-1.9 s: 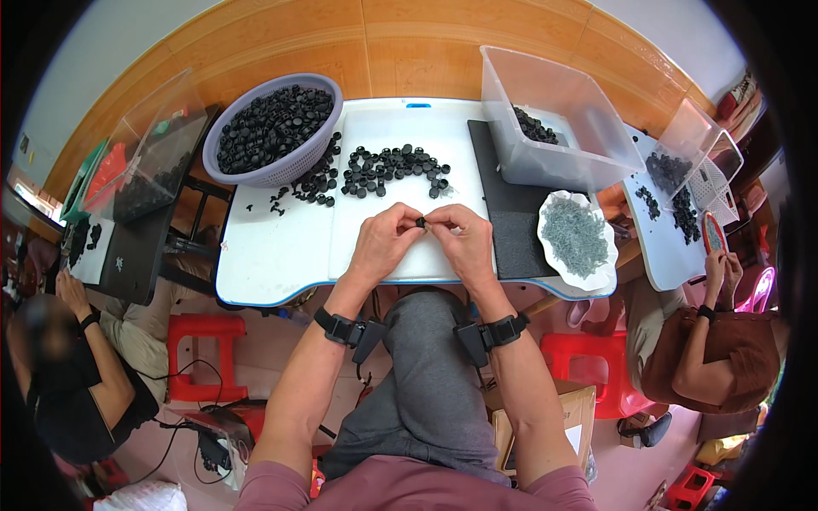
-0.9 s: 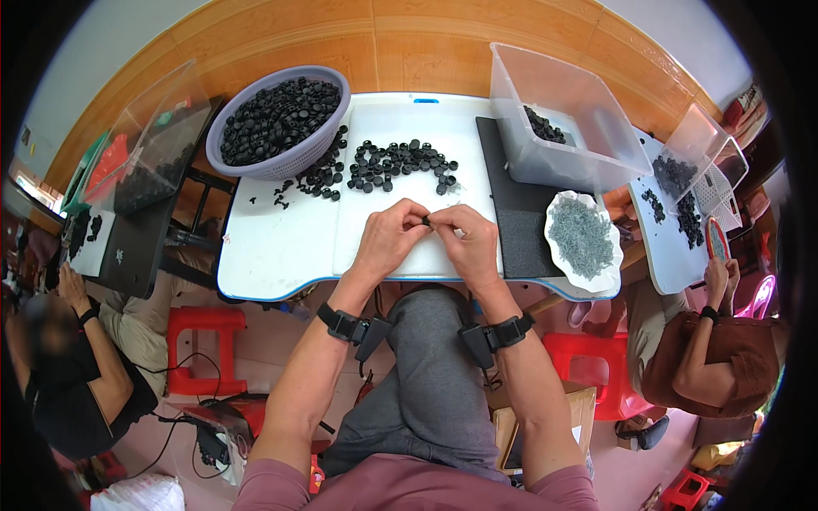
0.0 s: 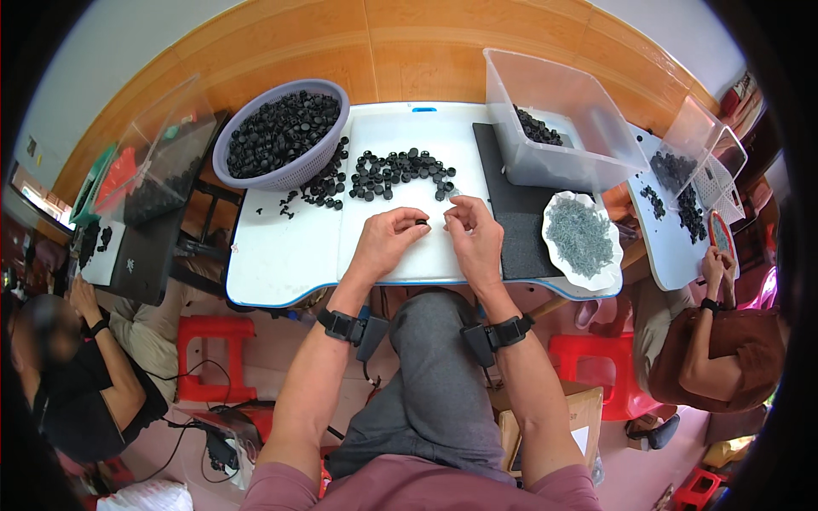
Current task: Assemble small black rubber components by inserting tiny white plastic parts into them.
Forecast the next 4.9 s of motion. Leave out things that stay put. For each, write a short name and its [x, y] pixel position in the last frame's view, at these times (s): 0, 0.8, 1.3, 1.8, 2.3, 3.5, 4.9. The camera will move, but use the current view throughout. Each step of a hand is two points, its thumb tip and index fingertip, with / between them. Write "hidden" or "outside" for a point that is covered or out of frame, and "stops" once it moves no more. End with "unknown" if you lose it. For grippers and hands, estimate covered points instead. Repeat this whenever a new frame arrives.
small black rubber cap: hidden hidden hidden [333, 205] [346, 200] [415, 230] [413, 232]
left hand: [424, 230]/[424, 221] [299, 122]/[293, 101] [370, 200]/[372, 187] [341, 209]/[340, 193] [352, 204]/[347, 194] [417, 237]/[415, 225] [416, 239]/[411, 227]
right hand: [448, 218]/[451, 202] [452, 219]/[452, 212] [455, 221]/[455, 212] [448, 222]/[448, 213] [453, 222]/[452, 213] [450, 215]/[449, 205] [424, 232]/[423, 228]

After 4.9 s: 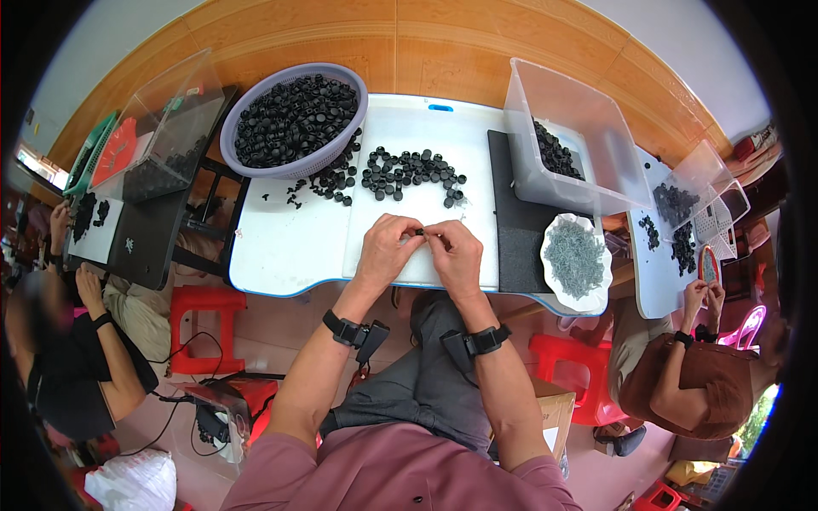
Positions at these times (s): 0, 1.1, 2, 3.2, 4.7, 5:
small black rubber cap: [419, 233] [424, 227] [422, 232] [403, 218] [411, 230] [412, 230]
left hand: [421, 239]/[418, 226] [421, 234]/[417, 223] [418, 235]/[417, 227] [403, 227]/[398, 215] [405, 237]/[404, 222] [407, 238]/[406, 222]

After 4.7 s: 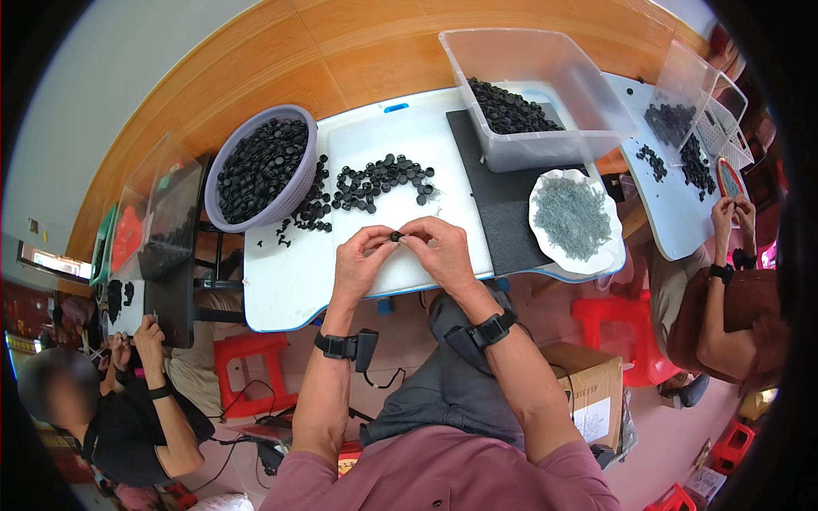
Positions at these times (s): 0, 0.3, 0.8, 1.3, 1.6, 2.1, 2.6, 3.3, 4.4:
left hand: [392, 245]/[389, 230] [394, 245]/[390, 230] [398, 245]/[395, 231] [396, 245]/[396, 232] [396, 245]/[397, 232] [395, 244]/[396, 230] [399, 240]/[403, 232] [400, 247]/[399, 234] [406, 242]/[406, 232]

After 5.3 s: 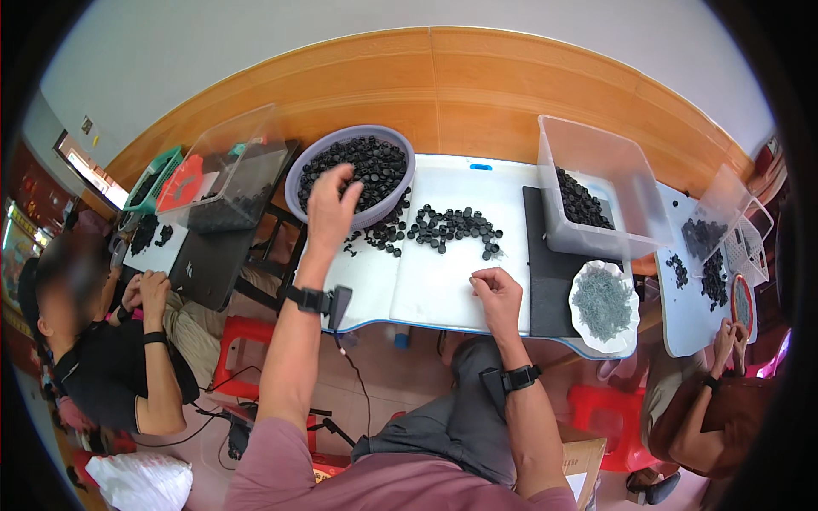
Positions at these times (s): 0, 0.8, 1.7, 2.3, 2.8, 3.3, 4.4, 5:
left hand: [357, 186]/[349, 171] [443, 243]/[444, 226] [455, 251]/[455, 245] [455, 265]/[454, 251] [454, 268]/[450, 256] [453, 265]/[449, 255] [445, 278]/[444, 266] [449, 285]/[453, 273]
right hand: [473, 279]/[474, 277] [470, 279]/[471, 278] [468, 282]/[469, 279] [469, 280]/[470, 278] [469, 279]/[470, 278] [470, 280]/[470, 277] [463, 282]/[466, 274] [509, 275]/[510, 265]

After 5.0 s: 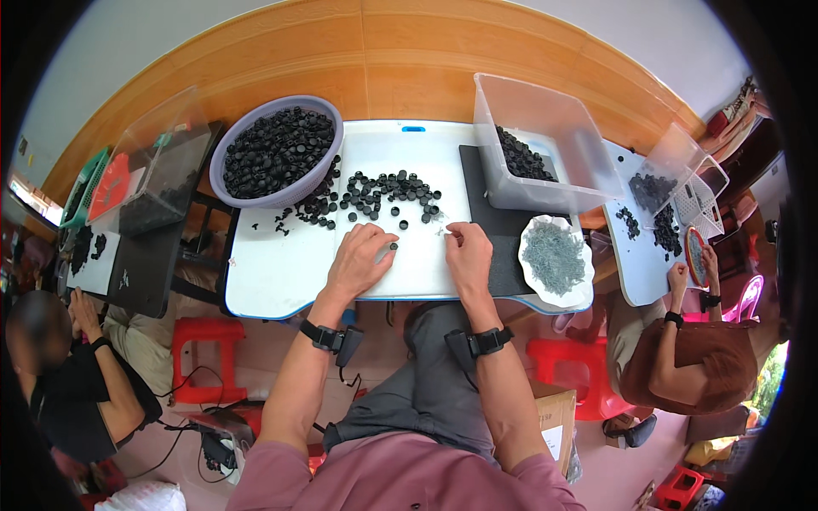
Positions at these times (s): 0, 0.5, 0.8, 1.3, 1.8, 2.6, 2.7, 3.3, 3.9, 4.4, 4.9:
small black rubber cap: [392, 247] [387, 243] [384, 241] [387, 241] [387, 242] [387, 244] [387, 243] [389, 248] [393, 249] [396, 246] [423, 233]
left hand: [389, 254]/[391, 241] [388, 252]/[389, 241] [383, 247]/[383, 236] [384, 247]/[385, 236] [385, 250]/[384, 237] [386, 251]/[387, 238] [387, 251]/[387, 238] [389, 254]/[391, 243] [391, 254]/[393, 243] [395, 254]/[394, 241] [399, 240]/[398, 221]
right hand: [451, 237]/[451, 227] [443, 235]/[446, 223] [438, 236]/[441, 223] [405, 248]/[400, 242] [401, 257]/[389, 244] [402, 254]/[399, 244] [402, 254]/[400, 246] [399, 255]/[396, 250] [400, 250]/[398, 248] [401, 250]/[401, 242] [423, 238]/[422, 229]

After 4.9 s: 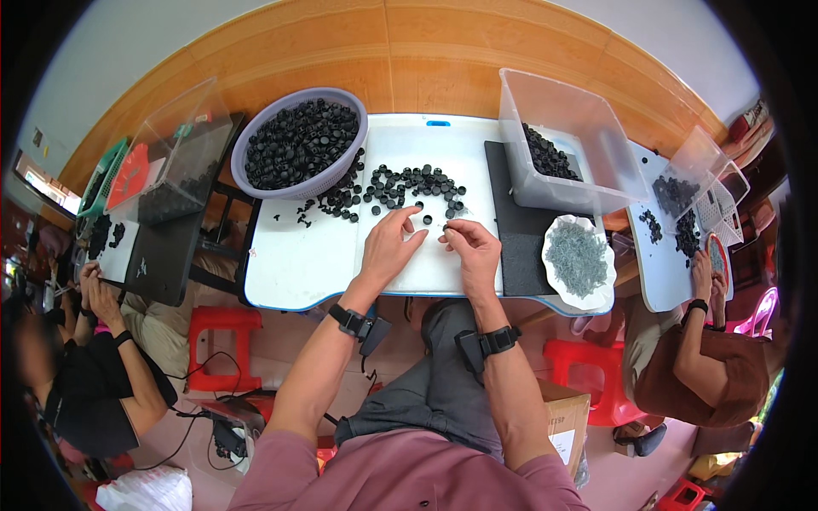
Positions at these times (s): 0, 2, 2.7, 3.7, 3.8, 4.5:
small black rubber cap: [427, 220] [427, 233] stops

